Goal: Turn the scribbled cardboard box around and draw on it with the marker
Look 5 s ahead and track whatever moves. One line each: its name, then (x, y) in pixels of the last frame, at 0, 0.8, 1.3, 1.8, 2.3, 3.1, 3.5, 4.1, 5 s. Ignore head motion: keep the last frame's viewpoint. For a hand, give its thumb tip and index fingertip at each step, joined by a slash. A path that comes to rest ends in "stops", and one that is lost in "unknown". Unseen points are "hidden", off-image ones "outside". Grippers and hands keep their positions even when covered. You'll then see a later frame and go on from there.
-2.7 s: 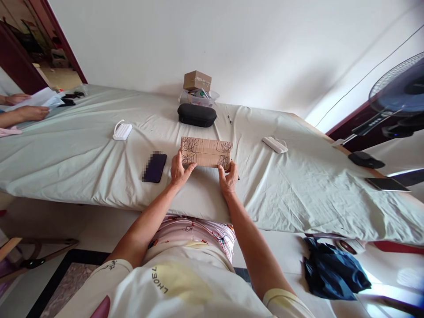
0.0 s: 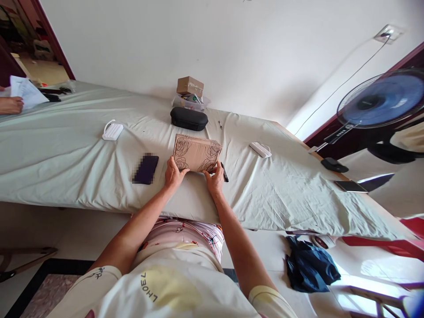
scribbled cardboard box: (197, 154) (196, 154) (197, 156) (201, 161) (199, 160) stops
left hand: (188, 167)/(173, 155) (174, 162)/(173, 159) (181, 161)/(174, 159) (184, 162)/(177, 149) (182, 160)/(177, 151) (196, 160)/(180, 149) (188, 159)/(180, 150) (184, 164)/(176, 152) (187, 168)/(178, 153)
right hand: (205, 169)/(216, 160) (212, 168)/(213, 163) (214, 165)/(215, 170) (217, 167)/(226, 158) (219, 165)/(222, 157) (204, 160)/(221, 157) (215, 163)/(221, 158) (210, 168)/(212, 167) (205, 163)/(216, 154)

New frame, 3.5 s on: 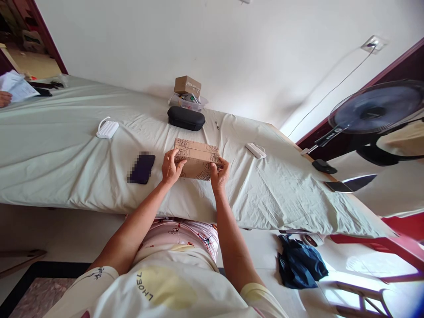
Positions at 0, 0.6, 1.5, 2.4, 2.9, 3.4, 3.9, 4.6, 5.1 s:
black marker: (221, 174) (221, 174) (221, 174) (221, 174) (220, 172) (218, 170) (229, 172) (182, 181) (189, 174)
left hand: (185, 159)/(177, 149) (181, 164)/(173, 152) (183, 168)/(175, 153) (182, 168)/(175, 152) stops
right hand: (212, 163)/(218, 158) (206, 168)/(209, 168) (202, 163)/(213, 155) (188, 156)/(190, 149) (215, 158)/(211, 151) (219, 174)/(216, 172) (226, 174)/(227, 166) (179, 181)/(176, 176) (188, 176)/(185, 172)

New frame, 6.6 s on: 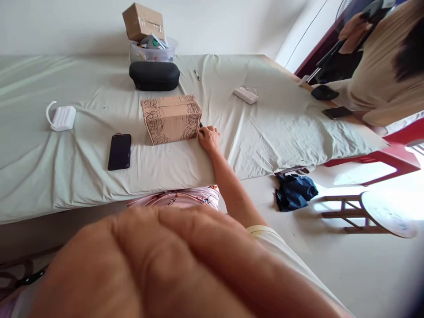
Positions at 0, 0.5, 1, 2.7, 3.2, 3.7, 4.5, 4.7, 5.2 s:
dark smartphone: (120, 151) (120, 151) (120, 151) (120, 151) (120, 151) (120, 151) (122, 148) (124, 148) (146, 147)
right hand: (199, 132)/(198, 130) (200, 133)/(199, 130) (201, 133)/(200, 131) (202, 133)/(200, 129) (202, 132)/(200, 130) (201, 133)/(200, 130) (208, 129)/(206, 125) (214, 126)/(213, 121) (187, 145)/(181, 143)

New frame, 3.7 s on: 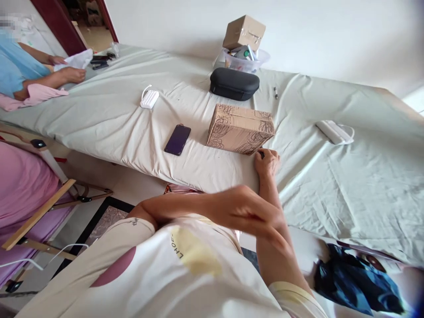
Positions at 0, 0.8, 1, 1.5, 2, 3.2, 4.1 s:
black marker: (261, 155) (274, 153) (272, 158) stops
dark smartphone: (178, 140) (180, 138) (181, 139) (202, 146) (211, 149) (205, 151) (178, 143)
left hand: (264, 221)/(246, 213) (184, 149)/(169, 141) (183, 152)/(170, 143) (206, 164)/(191, 151) (216, 171)/(201, 151) (210, 167)/(199, 155) (196, 141)/(185, 129)
right hand: (257, 153)/(256, 150) (267, 153)/(266, 148) (278, 153)/(279, 147) (245, 161)/(235, 155) (214, 174)/(213, 160) (204, 179)/(203, 169) (256, 147)/(251, 144)

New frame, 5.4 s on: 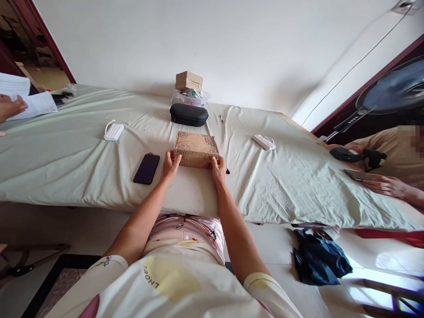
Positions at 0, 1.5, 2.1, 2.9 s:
left hand: (179, 156)/(175, 152) (185, 157)/(178, 147) (189, 161)/(187, 150) (182, 158)/(186, 153)
right hand: (213, 156)/(214, 158) (216, 158)/(217, 154) (199, 165)/(199, 159) (213, 160)/(213, 154)

